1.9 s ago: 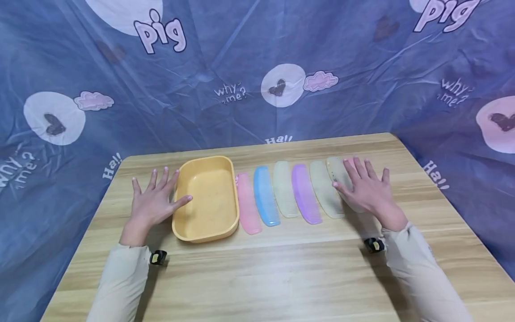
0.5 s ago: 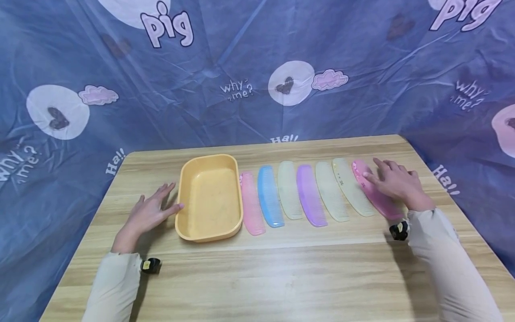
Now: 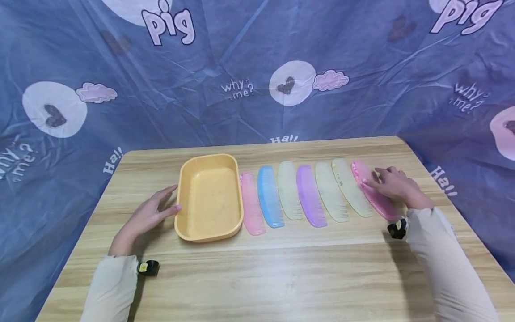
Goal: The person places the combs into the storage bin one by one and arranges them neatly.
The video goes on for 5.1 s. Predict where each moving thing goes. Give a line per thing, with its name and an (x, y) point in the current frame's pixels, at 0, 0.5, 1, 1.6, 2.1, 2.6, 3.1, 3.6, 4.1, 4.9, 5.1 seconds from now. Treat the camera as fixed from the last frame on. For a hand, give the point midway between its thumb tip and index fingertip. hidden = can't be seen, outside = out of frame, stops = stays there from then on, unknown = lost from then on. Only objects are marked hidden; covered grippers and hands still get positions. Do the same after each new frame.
pink comb: (375, 192) (374, 192) (374, 192) (373, 192) (372, 193) (371, 191) (368, 183) (349, 174) (329, 171) (297, 171) (286, 171)
right hand: (378, 175) (379, 182) (378, 184) (382, 185) (388, 185) (386, 182) (387, 172) (368, 163) (349, 160) (315, 159) (302, 158)

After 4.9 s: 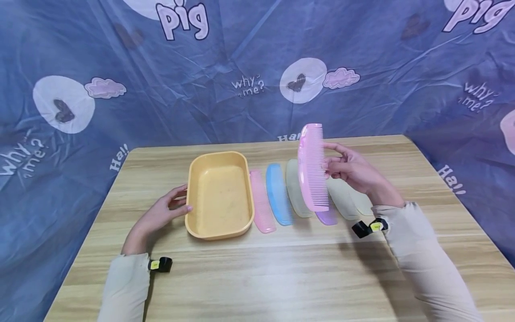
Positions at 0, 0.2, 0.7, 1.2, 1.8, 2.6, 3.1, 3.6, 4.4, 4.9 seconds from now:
pink comb: (312, 168) (301, 168) (275, 173) (252, 179) (232, 183) (214, 195) (211, 198) (211, 200) stops
right hand: (328, 156) (316, 156) (288, 159) (263, 165) (243, 170) (223, 184) (219, 187) (219, 193) (216, 198) (215, 193)

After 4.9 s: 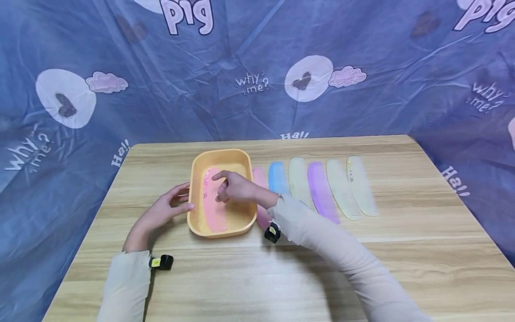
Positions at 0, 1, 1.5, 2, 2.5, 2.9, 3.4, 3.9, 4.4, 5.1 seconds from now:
pale yellow comb with printed markings: (360, 186) (360, 186) (360, 186) (360, 186) (360, 186) (360, 186) (360, 186) (360, 186) (360, 186) (371, 190)
right hand: (218, 191) (235, 172) (260, 146) (302, 121) (333, 118) (347, 124) (357, 133) (360, 144) (364, 150) (365, 160)

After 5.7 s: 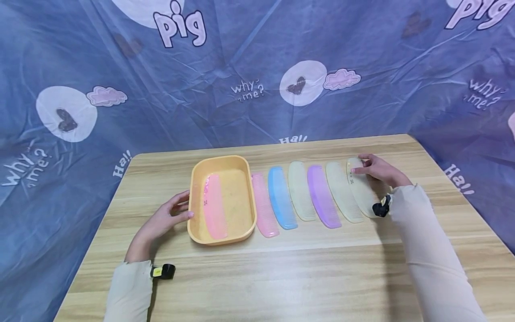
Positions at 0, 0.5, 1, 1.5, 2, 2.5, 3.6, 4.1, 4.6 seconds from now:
pale yellow comb with printed markings: (362, 189) (361, 188) (362, 188) (366, 189) (373, 189) (377, 184) (364, 175) (351, 175) (330, 178)
right hand: (363, 163) (363, 165) (362, 170) (369, 165) (385, 161) (390, 157) (382, 145) (365, 142) (341, 145)

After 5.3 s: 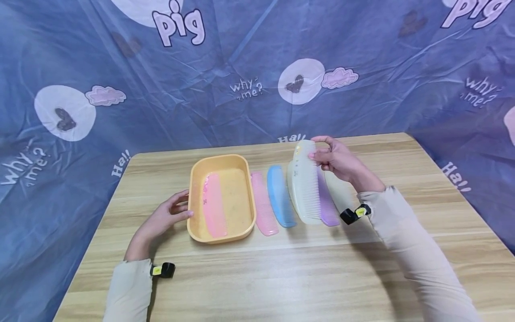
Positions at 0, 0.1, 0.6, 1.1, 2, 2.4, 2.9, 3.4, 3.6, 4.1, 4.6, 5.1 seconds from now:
pale yellow comb with printed markings: (306, 180) (304, 180) (288, 180) (272, 182) (247, 181) (241, 180) (237, 184) (236, 187) stops
right hand: (317, 147) (315, 148) (299, 148) (282, 148) (258, 148) (252, 147) (246, 153) (242, 156) (241, 157) (241, 160) stops

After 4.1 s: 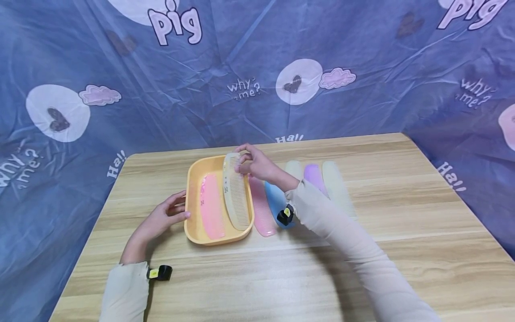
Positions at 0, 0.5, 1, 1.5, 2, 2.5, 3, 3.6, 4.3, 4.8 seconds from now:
pale yellow comb with printed markings: (235, 191) (235, 190) (237, 191) (229, 203) stops
right hand: (238, 161) (237, 161) (238, 162) (238, 161) (241, 157) (236, 159) (227, 165) (213, 181) (208, 198) (211, 207)

